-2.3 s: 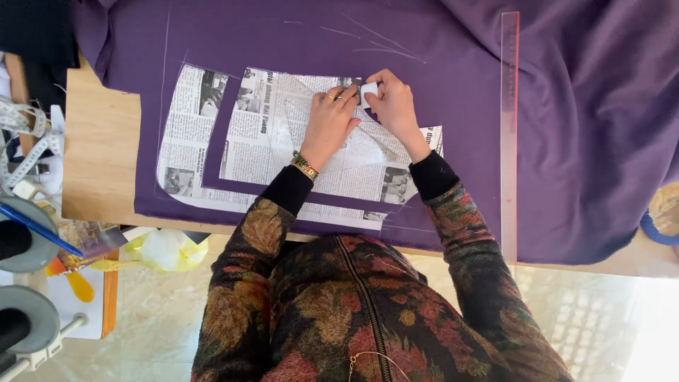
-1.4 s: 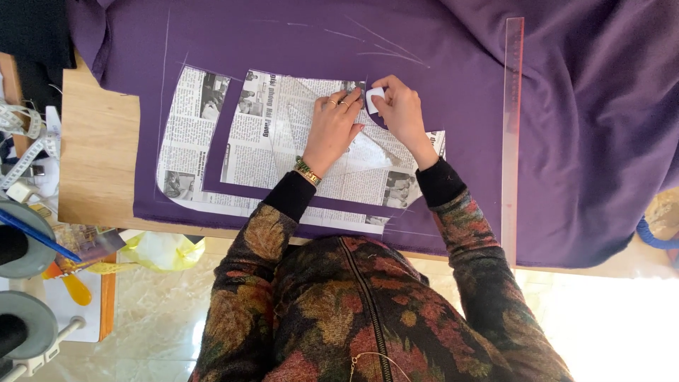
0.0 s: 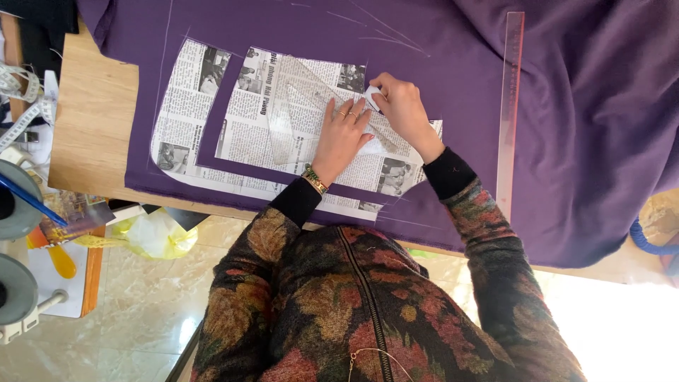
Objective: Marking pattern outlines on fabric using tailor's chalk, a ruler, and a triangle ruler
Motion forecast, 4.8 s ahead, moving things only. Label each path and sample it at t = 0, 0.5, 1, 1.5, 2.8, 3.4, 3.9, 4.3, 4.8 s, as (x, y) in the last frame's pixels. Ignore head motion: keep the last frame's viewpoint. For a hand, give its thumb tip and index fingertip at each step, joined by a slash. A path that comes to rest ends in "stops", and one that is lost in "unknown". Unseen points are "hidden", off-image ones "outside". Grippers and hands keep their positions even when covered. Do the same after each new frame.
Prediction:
white tailor's chalk: (372, 98) (395, 108) (384, 114) (410, 116) (427, 121) (477, 113) (436, 120) (442, 120) (442, 114)
left hand: (371, 136)/(369, 111) (388, 146)/(383, 121) (400, 152)/(391, 125) (424, 165)/(417, 135) (432, 168)/(436, 135) (431, 168)/(434, 135) (433, 167)/(438, 133) (431, 168)/(437, 134) (421, 167)/(422, 136)
right hand: (377, 97)/(373, 85) (397, 107)/(389, 98) (390, 113)/(384, 113) (416, 114)/(408, 110) (433, 118)/(427, 120) (485, 113)/(478, 109) (443, 117)/(437, 116) (453, 115)/(441, 117) (448, 114)/(445, 107)

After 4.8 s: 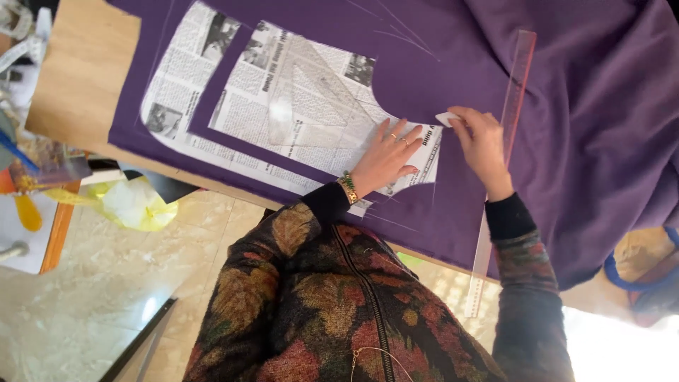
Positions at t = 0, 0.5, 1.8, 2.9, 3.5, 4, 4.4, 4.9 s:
white tailor's chalk: (446, 119) (322, 38) (283, 16) (295, 19) (326, 39) (327, 37) (363, 49) (362, 45)
left hand: (416, 169)/(422, 138) (315, 98)/(297, 60) (308, 75)/(284, 36) (316, 75)/(299, 38) (319, 77)/(302, 42) (349, 91)/(336, 57) (349, 91)/(337, 57) (375, 96)/(366, 63)
right hand: (451, 120)/(450, 112) (325, 33)/(325, 35) (288, 9)/(292, 18) (294, 15)/(300, 20) (326, 36)/(336, 44) (328, 33)/(332, 36) (365, 45)/(373, 53) (362, 44)/(367, 47)

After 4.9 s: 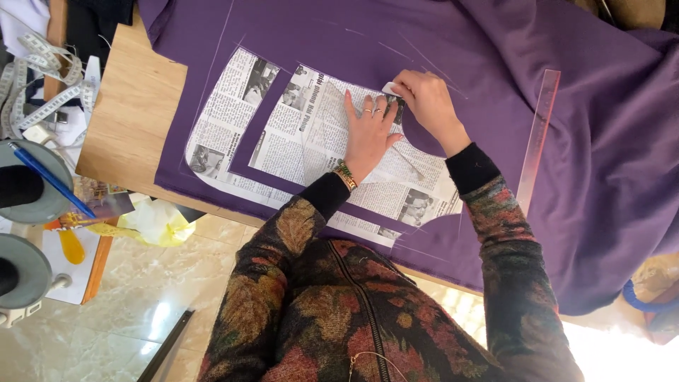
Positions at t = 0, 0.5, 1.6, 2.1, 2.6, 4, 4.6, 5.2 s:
white tailor's chalk: (392, 89) (407, 94) (291, 75) (289, 79) (292, 70) (264, 107) (328, 162) (252, 169)
left hand: (402, 133)/(393, 103) (400, 131)/(394, 103) (330, 119)/(306, 88) (331, 117)/(309, 85) (333, 134)/(309, 102) (318, 189)/(291, 154) (293, 159)/(288, 150) (259, 156)/(273, 145)
right hand: (392, 87)/(397, 91) (407, 91)/(418, 99) (284, 70)/(288, 72) (280, 78)/(284, 78) (290, 66)/(293, 69) (258, 114)/(261, 106) (328, 159)/(329, 158) (250, 173)/(251, 167)

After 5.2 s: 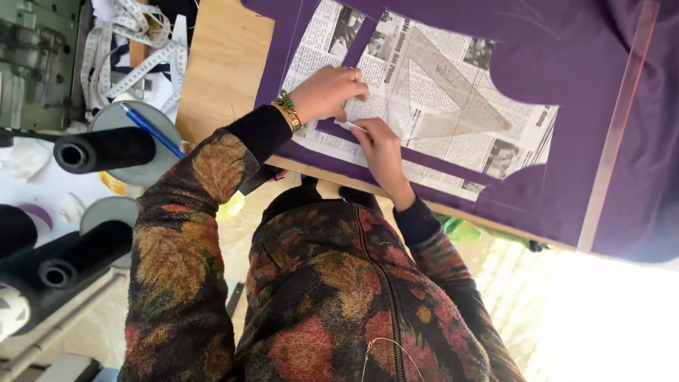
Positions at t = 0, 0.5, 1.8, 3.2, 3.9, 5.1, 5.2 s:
white tailor's chalk: (353, 126) (334, 119) (508, 185) (358, 84) (357, 73) (391, 7) (384, 23)
left hand: (346, 116)/(361, 103) (344, 118)/(360, 100) (482, 161)/(498, 171) (392, 129)/(379, 97) (399, 117)/(379, 92) (408, 97)/(378, 80) (418, 90)/(388, 70)
right hand: (352, 130)/(352, 124) (338, 122)/(338, 123) (507, 185)/(509, 185) (358, 84)/(352, 83) (359, 70)/(364, 73) outside/(406, 3) (395, 6)/(398, 18)

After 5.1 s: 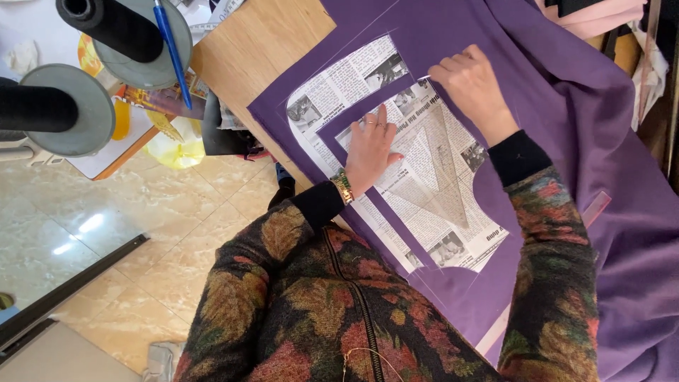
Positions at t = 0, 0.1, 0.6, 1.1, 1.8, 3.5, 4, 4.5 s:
white tailor's chalk: (428, 77) (415, 85) (400, 99) (461, 96) (442, 191) (496, 325) (494, 324) (475, 299)
clear triangle ruler: (433, 173) (433, 173) (433, 173) (433, 173) (424, 158) (569, 322) stops
long red-edged straight ruler: (592, 212) (592, 212) (592, 212) (592, 212) (592, 212) (602, 315) (596, 301) (568, 262)
left hand: (402, 155)/(386, 126) (412, 153)/(397, 123) (415, 149)/(408, 122) (411, 149)/(407, 117) (402, 202)/(423, 170) (450, 119)/(456, 109) unknown
right hand: (448, 66)/(440, 81) (431, 79)/(428, 89) (406, 90)/(411, 99) (462, 98)/(470, 100) (443, 191)/(447, 197) (496, 324)/(492, 342) (495, 324)/(489, 331) (476, 298)/(474, 302)

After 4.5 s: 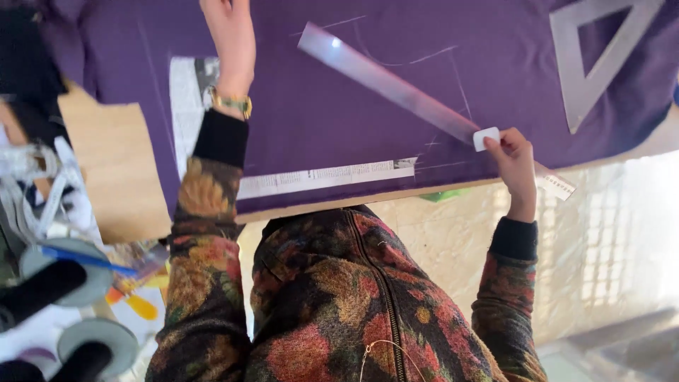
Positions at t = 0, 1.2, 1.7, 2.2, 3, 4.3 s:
white tailor's chalk: (486, 139) (494, 120) (492, 127) (490, 126) (455, 122) (290, 186)
long red-edged straight ruler: (430, 110) (417, 233) (469, 268) (433, 261) (368, 325) (189, 282)
right hand: (484, 138)/(488, 141) (497, 120)/(497, 126) (497, 127)/(494, 132) (496, 125)/(494, 130) (458, 122)/(460, 121) (286, 183)/(285, 181)

